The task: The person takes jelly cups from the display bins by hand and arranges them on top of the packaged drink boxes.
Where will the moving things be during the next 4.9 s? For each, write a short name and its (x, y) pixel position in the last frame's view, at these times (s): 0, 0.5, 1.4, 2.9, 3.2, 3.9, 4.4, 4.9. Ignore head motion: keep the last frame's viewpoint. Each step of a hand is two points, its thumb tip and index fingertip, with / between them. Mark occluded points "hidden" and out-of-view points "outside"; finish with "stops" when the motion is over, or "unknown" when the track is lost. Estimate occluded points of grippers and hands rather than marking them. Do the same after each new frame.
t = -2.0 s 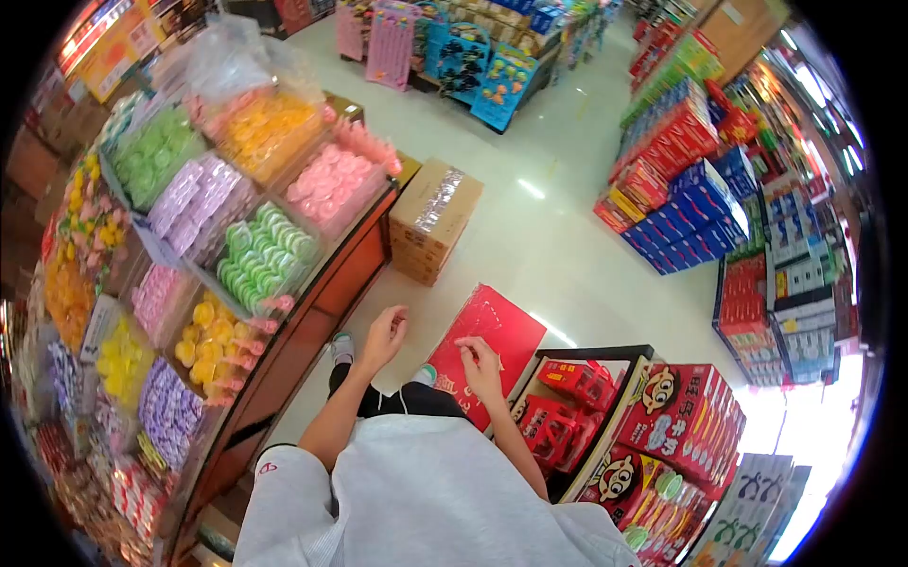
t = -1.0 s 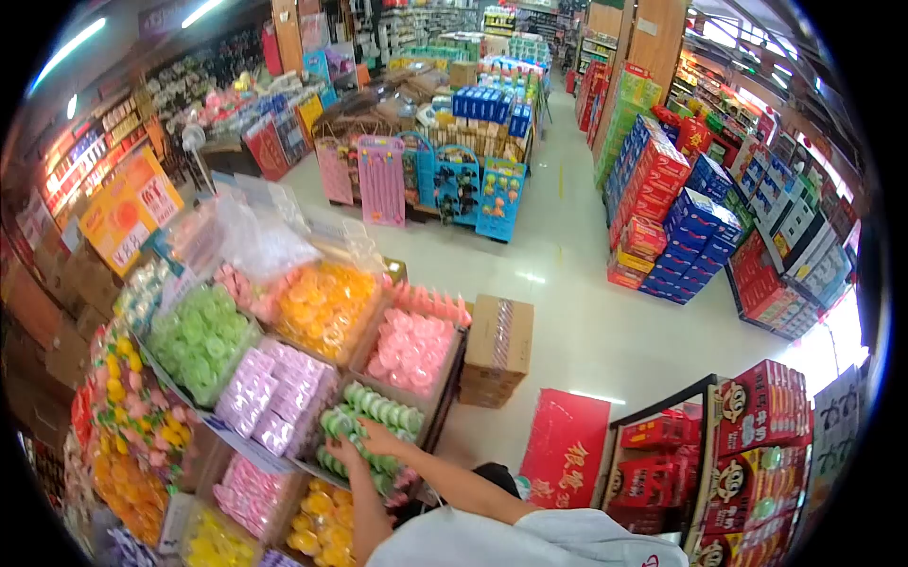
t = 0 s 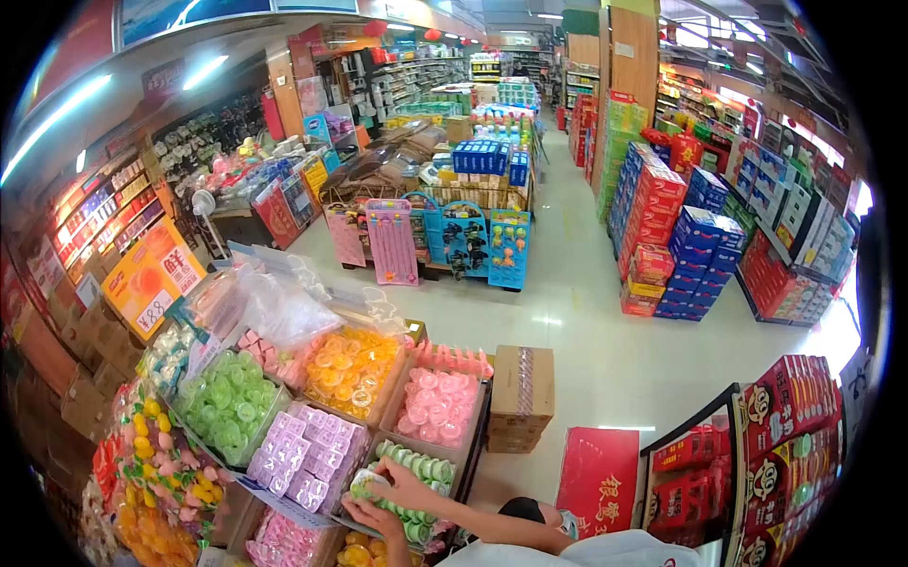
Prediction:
green jelly cup: (369, 485) (496, 506) (616, 517) (719, 485) (717, 472) (697, 465) (705, 473) (717, 462)
left hand: (356, 498)/(354, 493) (492, 514)/(467, 495) (595, 542)/(589, 493) (722, 497)/(711, 467) (720, 483)/(710, 455) (703, 475)/(695, 450) (704, 486)/(701, 460) (713, 472)/(701, 454)
right hand: (367, 486)/(375, 476) (501, 497)/(486, 486) (632, 526)/(642, 481) (709, 508)/(735, 463) (711, 491)/(733, 445) (701, 479)/(720, 433) (706, 489)/(727, 452) (723, 475)/(734, 448)

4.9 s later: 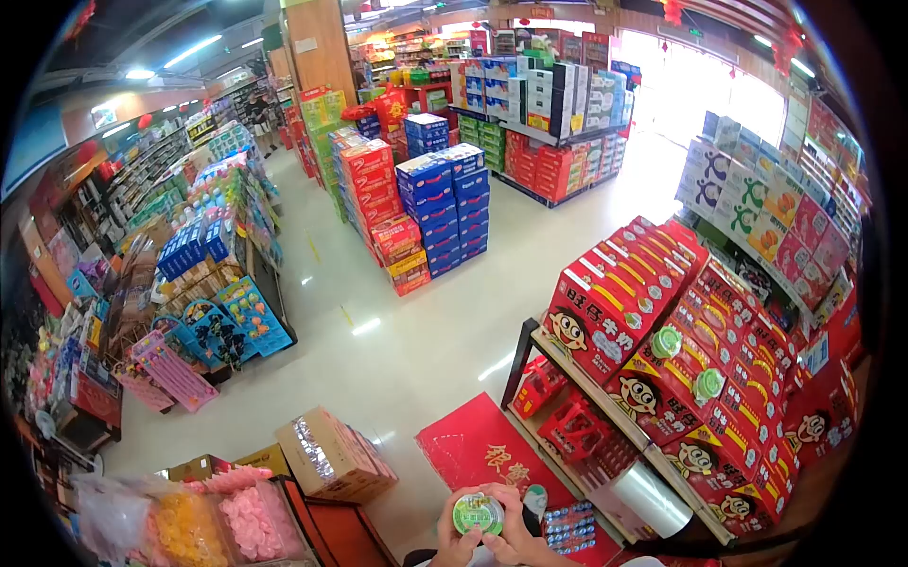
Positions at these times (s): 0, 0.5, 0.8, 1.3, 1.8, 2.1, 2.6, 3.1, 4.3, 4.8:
green jelly cup: (478, 515) (531, 484) (582, 459) (668, 425) (699, 365) (719, 346) (728, 364) (729, 397) (725, 367) (725, 367)
green jelly cup: (665, 342) (665, 342) (665, 342) (665, 342) (665, 342) (667, 340) (662, 343) (663, 343) (681, 328) (682, 328)
green jelly cup: (708, 383) (708, 383) (708, 383) (708, 383) (708, 383) (708, 383) (708, 383) (708, 383) (705, 381) (718, 358)
left hand: (475, 530)/(465, 496) (522, 496)/(519, 464) (566, 462)/(570, 444) (660, 421)/(667, 408) (674, 362)/(673, 343) (676, 363)/(675, 334) (669, 358)/(667, 340) (666, 357)/(669, 339) (681, 343)/(684, 315) (681, 343)/(684, 315)
right hand: (482, 542)/(496, 489) (526, 509)/(544, 466) (567, 484)/(590, 449) (647, 439)/(671, 417) (685, 382)/(701, 357) (711, 364)/(719, 335) (716, 378)/(728, 362) (717, 407)/(731, 392) (699, 397)/(707, 366) (712, 371)/(720, 340)

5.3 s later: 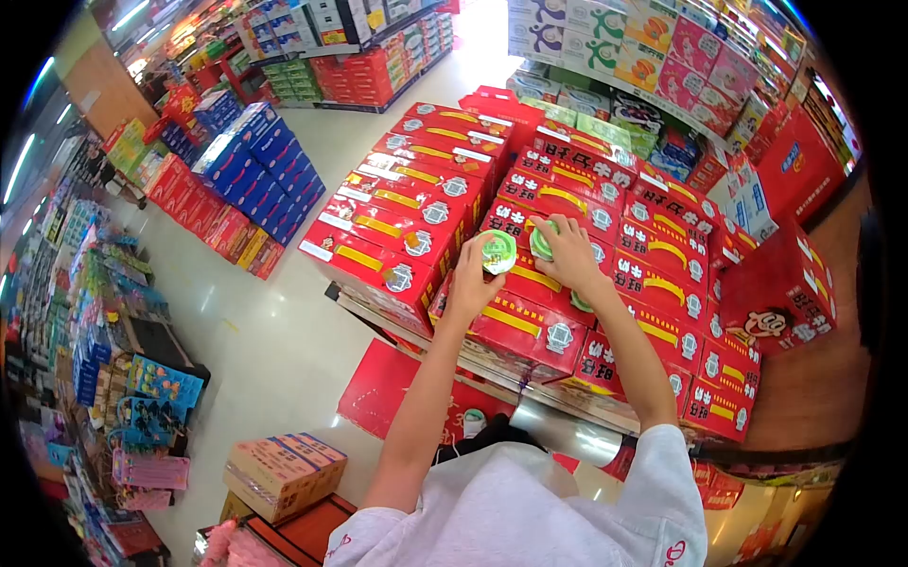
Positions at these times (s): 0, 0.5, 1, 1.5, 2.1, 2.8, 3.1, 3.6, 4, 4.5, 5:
green jelly cup: (582, 299) (583, 298) (584, 297) (585, 296) (579, 299) (557, 325) stops
left hand: (502, 272)/(491, 234) (505, 274)/(472, 226) (504, 275)/(464, 227) (496, 285)/(452, 245) (474, 307)/(410, 276) (354, 387)/(307, 398) (287, 449)/(272, 472) (362, 432)/(350, 412) (318, 481)/(310, 469) (314, 564)/(313, 558) outside
right hand: (540, 261)/(535, 218) (538, 259)/(543, 214) (553, 280)/(581, 235) (565, 314)/(576, 279) (562, 312)/(575, 274) (526, 380)/(528, 382) (434, 442)/(429, 439) (365, 437)/(355, 410) (325, 489)/(309, 470) (333, 552)/(314, 546) outside

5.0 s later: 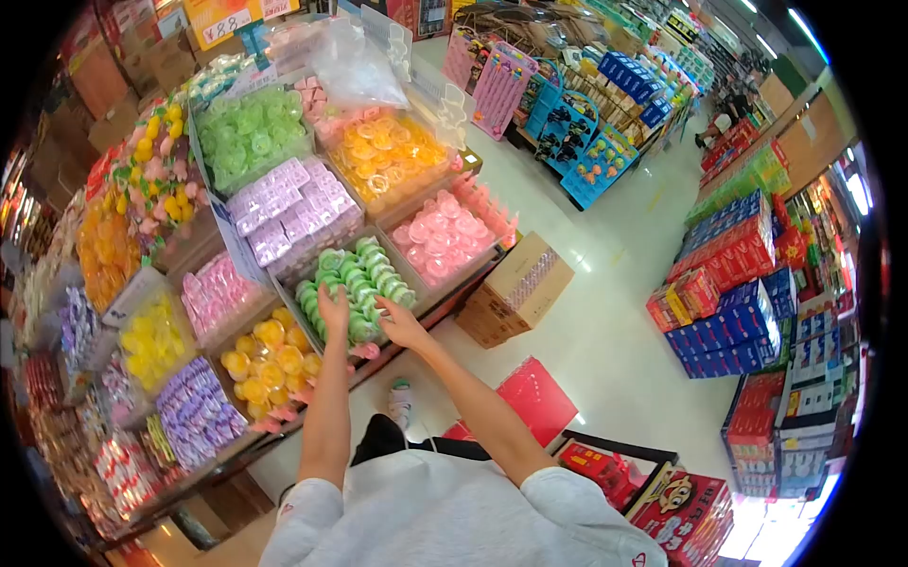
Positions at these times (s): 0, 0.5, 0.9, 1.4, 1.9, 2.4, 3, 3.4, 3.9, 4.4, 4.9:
green jelly cup: hidden hidden hidden (466, 347) (528, 424) (560, 462) (570, 480) (574, 491) (601, 516) (615, 547) (617, 542)
left hand: (340, 284)/(322, 280) (325, 267)/(322, 271) (333, 284)/(332, 290) (454, 343)/(451, 338) (535, 419)/(532, 414) (567, 453)/(560, 452) (578, 471)/(568, 473) (581, 481)/(570, 470) (595, 509)/(594, 500) (607, 545)/(621, 535) (611, 540)/(621, 531)
right hand: (378, 320)/(374, 295) (348, 305)/(355, 283) (363, 302)/(374, 283) (473, 359)/(483, 341) (534, 426)/(537, 413) (562, 465)/(580, 460) (554, 485)/(592, 478) (562, 494)/(602, 490) (596, 525)/(627, 523) (605, 551)/(629, 552) (609, 548)/(635, 547)

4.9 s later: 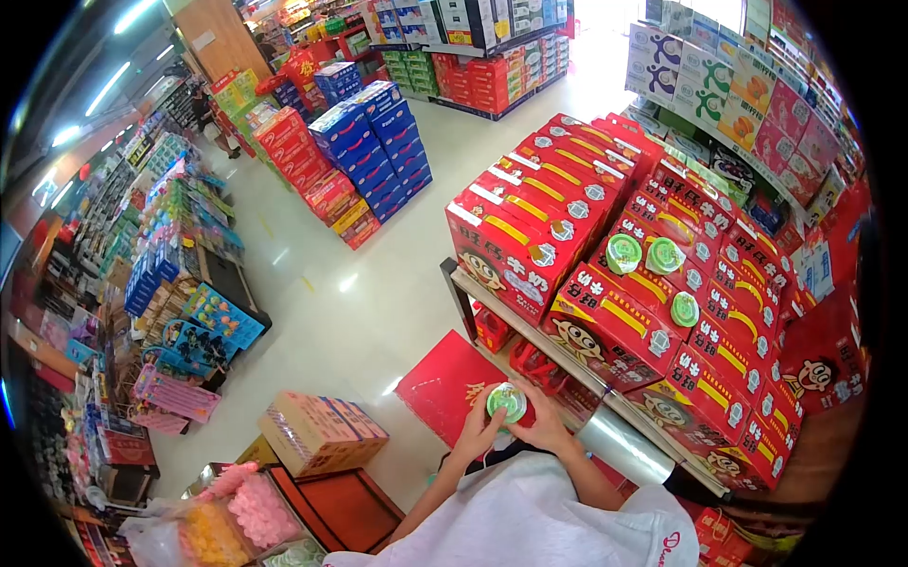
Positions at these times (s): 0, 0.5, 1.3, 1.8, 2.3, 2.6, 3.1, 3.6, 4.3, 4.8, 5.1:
green jelly cup: (505, 404) (520, 402) (695, 304) (690, 306) (696, 301) (696, 299) (693, 302) (691, 309) stops
left hand: (505, 408)/(499, 386) (516, 398)/(513, 379) (683, 337)/(691, 296) (671, 324)/(688, 297) (675, 325)/(686, 293) (671, 322)/(685, 288) (673, 323)/(674, 280) (661, 343)/(663, 297) (645, 355)/(643, 319) (614, 360)/(617, 320) (613, 360)/(621, 320)
right hand: (505, 425)/(515, 381) (522, 419)/(531, 379) (680, 323)/(696, 301) (675, 326)/(696, 294) (682, 316)/(699, 290) (683, 316)/(699, 288) (680, 316)/(699, 288) (677, 325)/(701, 285) (680, 333)/(718, 288) (677, 348)/(721, 332) (635, 383)/(675, 360)

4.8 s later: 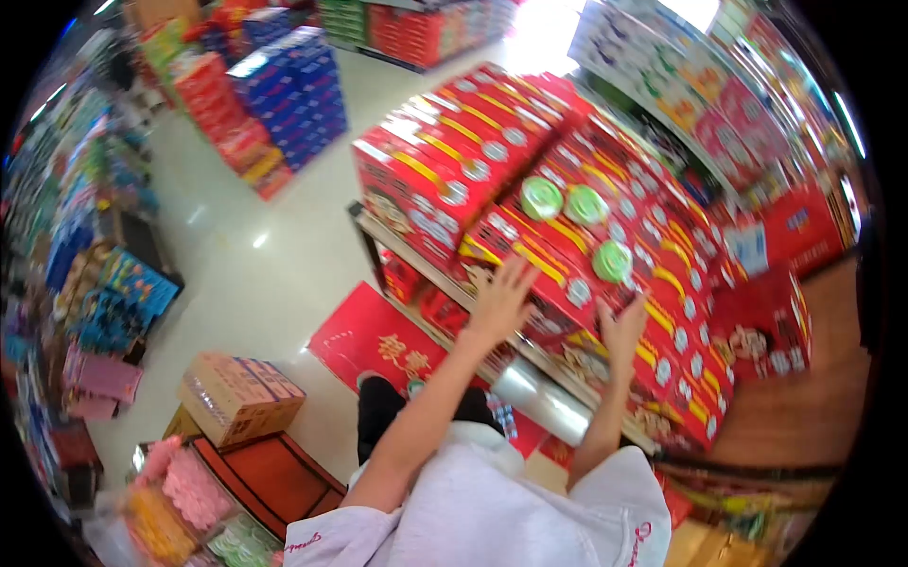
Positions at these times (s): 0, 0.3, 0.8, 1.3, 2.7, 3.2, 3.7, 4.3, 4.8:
green jelly cup: hidden hidden hidden hidden (257, 549) (260, 548) (233, 543) (307, 460) (419, 374)
left hand: (531, 309)/(534, 267) (530, 310)/(538, 268) (450, 347)/(442, 318) (328, 414)/(323, 406) (262, 552)/(259, 551) (268, 544)/(261, 544) (236, 552)/(225, 543) (301, 461)/(302, 452) (414, 376)/(419, 360)
right hand: (600, 301)/(647, 289) (555, 334)/(598, 313) (515, 301)/(548, 277) (375, 398)/(373, 382) (262, 550)/(251, 550) (253, 548)/(252, 548) (231, 538)/(232, 535) (309, 452)/(318, 458) (434, 368)/(437, 383)

